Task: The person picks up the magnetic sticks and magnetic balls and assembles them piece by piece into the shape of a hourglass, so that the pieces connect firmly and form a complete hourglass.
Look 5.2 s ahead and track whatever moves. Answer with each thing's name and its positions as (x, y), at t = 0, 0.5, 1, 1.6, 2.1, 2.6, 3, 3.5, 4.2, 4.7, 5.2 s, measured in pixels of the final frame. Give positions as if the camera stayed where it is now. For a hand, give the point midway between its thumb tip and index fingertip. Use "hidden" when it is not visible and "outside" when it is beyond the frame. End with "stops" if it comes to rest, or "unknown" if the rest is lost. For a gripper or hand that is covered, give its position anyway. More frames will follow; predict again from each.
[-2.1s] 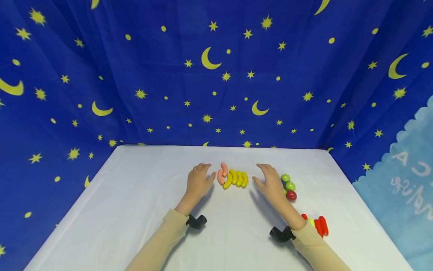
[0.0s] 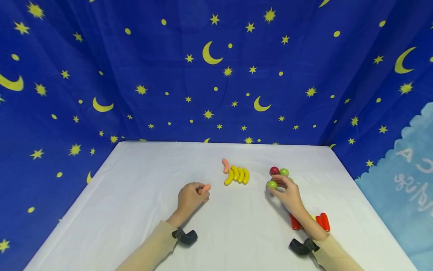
pink curved magnetic stick: (205, 188) (208, 195) (217, 201) (215, 209) (214, 212) (215, 213) (214, 213) (213, 213) (212, 213) (213, 217) (215, 221)
green magnetic ball: (272, 186) (247, 190) (233, 194) (228, 199) (224, 200) (224, 201) (224, 200) (221, 200) stops
yellow curved magnetic stick: (246, 175) (246, 175) (246, 175) (246, 175) (246, 175) (245, 174) (248, 175) (250, 179) (239, 194) (234, 198) (232, 198)
left hand: (206, 192) (208, 198) (217, 204) (219, 204) (217, 206) (217, 207) (216, 208) (214, 206) (215, 204) (216, 205) (222, 201)
right hand: (269, 183) (245, 187) (231, 192) (226, 197) (239, 183) (244, 175) (246, 176) (249, 181) (239, 194) (234, 197) (235, 194)

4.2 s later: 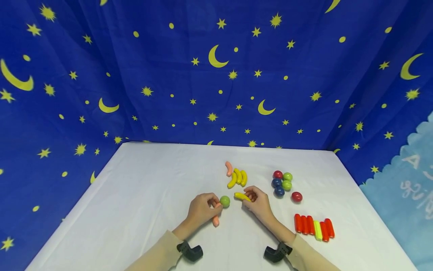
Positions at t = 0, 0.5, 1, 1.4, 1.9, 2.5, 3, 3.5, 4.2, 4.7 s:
pink curved magnetic stick: (216, 215) (217, 220) (218, 223) (223, 225) (224, 228) (224, 228) (225, 226) (226, 228) (231, 230) (234, 232)
green magnetic ball: (225, 202) (224, 203) (224, 205) (222, 206) (220, 207) (220, 208) (218, 208) (219, 209) (223, 215) (223, 218)
yellow curved magnetic stick: (243, 197) (238, 201) (235, 201) (235, 199) (231, 200) (231, 201) (229, 199) (229, 199) (229, 201) (228, 202)
dark blue magnetic ball: (279, 192) (279, 192) (279, 192) (279, 192) (280, 192) (274, 195) (252, 198) (241, 199) (241, 199) (238, 199)
right hand: (242, 197) (237, 200) (239, 197) (254, 188) (274, 187) (270, 193) (249, 197) (240, 198) (245, 185) (243, 179)

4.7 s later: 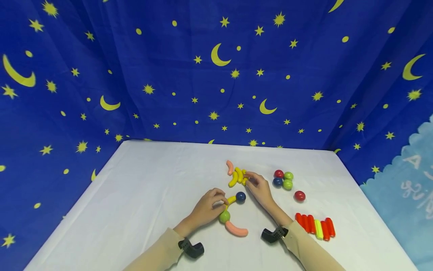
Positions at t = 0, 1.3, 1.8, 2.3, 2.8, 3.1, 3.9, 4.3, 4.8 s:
green magnetic ball: (225, 217) (218, 221) (218, 222) (218, 223) (219, 227) stops
yellow curved magnetic stick: (229, 201) (218, 205) (217, 205) (216, 207) (213, 213) (212, 213) stops
dark blue magnetic ball: (240, 197) (227, 196) (227, 197) (226, 198) (222, 198) (217, 196) stops
yellow curved magnetic stick: (245, 178) (244, 191) (241, 196) (239, 196) (236, 196) (232, 193) stops
red magnetic ball: (300, 196) (300, 196) (300, 196) (300, 196) (300, 196) (300, 196) (279, 198) (255, 201) (242, 201)
left hand: (225, 206) (225, 198) (224, 197) (226, 198) (224, 199) (221, 198) stops
right hand: (244, 178) (242, 191) (237, 195) (237, 194) (261, 187) (285, 187) (275, 197) (252, 201) (238, 201)

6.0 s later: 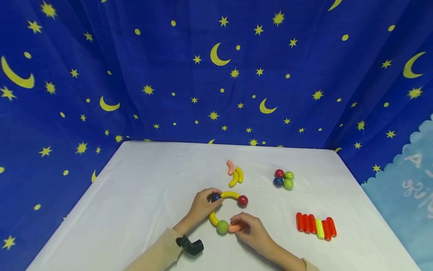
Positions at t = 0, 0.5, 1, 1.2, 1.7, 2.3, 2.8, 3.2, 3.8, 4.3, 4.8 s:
red straight magnetic stick: (332, 227) (332, 227) (332, 227) (332, 227) (331, 226) (331, 225) (335, 224) (318, 209) (275, 196) (250, 196) (247, 198)
right hand: (231, 228) (234, 224) (245, 217) (261, 210) (308, 210) (334, 223) (336, 221) (318, 206) (272, 196) (248, 196) (244, 199)

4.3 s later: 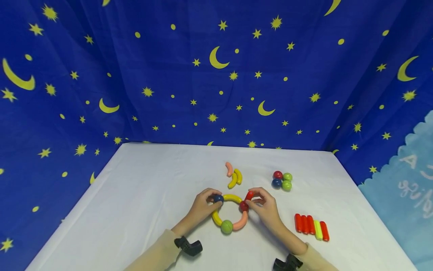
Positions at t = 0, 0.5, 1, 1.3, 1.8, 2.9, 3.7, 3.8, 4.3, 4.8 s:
pink curved magnetic stick: (242, 222) (242, 222) (242, 222) (242, 222) (242, 222) (242, 222) (242, 222) (242, 222) (240, 213) (239, 205)
green magnetic ball: (227, 227) (227, 227) (227, 227) (227, 227) (227, 227) (227, 227) (227, 227) (227, 227) (227, 227) (237, 219)
yellow curved magnetic stick: (216, 217) (216, 217) (216, 217) (216, 217) (216, 217) (216, 217) (216, 217) (216, 217) (216, 217) (225, 222)
dark blue magnetic ball: (218, 199) (218, 199) (219, 198) (218, 198) (218, 199) (220, 199) (219, 199) (219, 199) (219, 200) (219, 208)
red magnetic ball: (244, 206) (244, 206) (244, 206) (244, 206) (244, 206) (244, 206) (244, 206) (244, 206) (244, 206) (240, 198)
red straight magnetic stick: (249, 197) (246, 199) (247, 197) (247, 197) (247, 197) (247, 197) (247, 197) (247, 197) (247, 197) (242, 190)
red straight magnetic stick: (325, 231) (325, 231) (325, 231) (324, 231) (324, 230) (286, 207) (233, 217) (232, 219) (232, 219) (243, 215)
right hand: (247, 197) (243, 200) (273, 203) (304, 209) (323, 223) (284, 202) (230, 215) (229, 217) (227, 222) (235, 217)

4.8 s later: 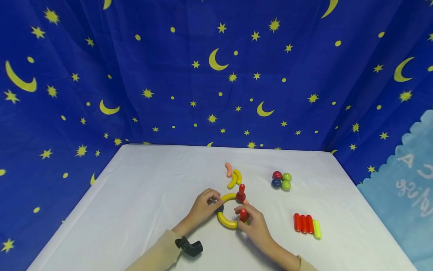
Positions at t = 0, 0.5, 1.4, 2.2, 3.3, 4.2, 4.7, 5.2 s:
pink curved magnetic stick: (240, 205) (238, 198) (236, 199) (230, 201) stops
green magnetic ball: (237, 219) (246, 211) (248, 203) (240, 199) stops
yellow curved magnetic stick: (225, 222) (236, 223) (253, 218) (252, 206) stops
dark blue magnetic ball: (219, 208) (221, 220) (243, 228) (254, 222) stops
yellow curved magnetic stick: (228, 196) (217, 204) (228, 223) (239, 229) stops
red magnetic ball: (240, 198) (226, 195) (224, 206) (226, 218) stops
red straight magnetic stick: (242, 190) (227, 187) (225, 200) (227, 211) stops
red straight magnetic stick: (243, 215) (248, 205) (252, 194) (241, 189) stops
lime straight magnetic stick: (317, 230) (317, 230) (317, 230) (317, 230) (320, 231) (314, 216) (271, 208) (256, 215)
left hand: (221, 203) (224, 199) (225, 206) (228, 218) (228, 212) stops
right hand: (235, 217) (242, 208) (249, 199) (244, 199) (319, 221) (313, 211) (270, 206) (253, 215)

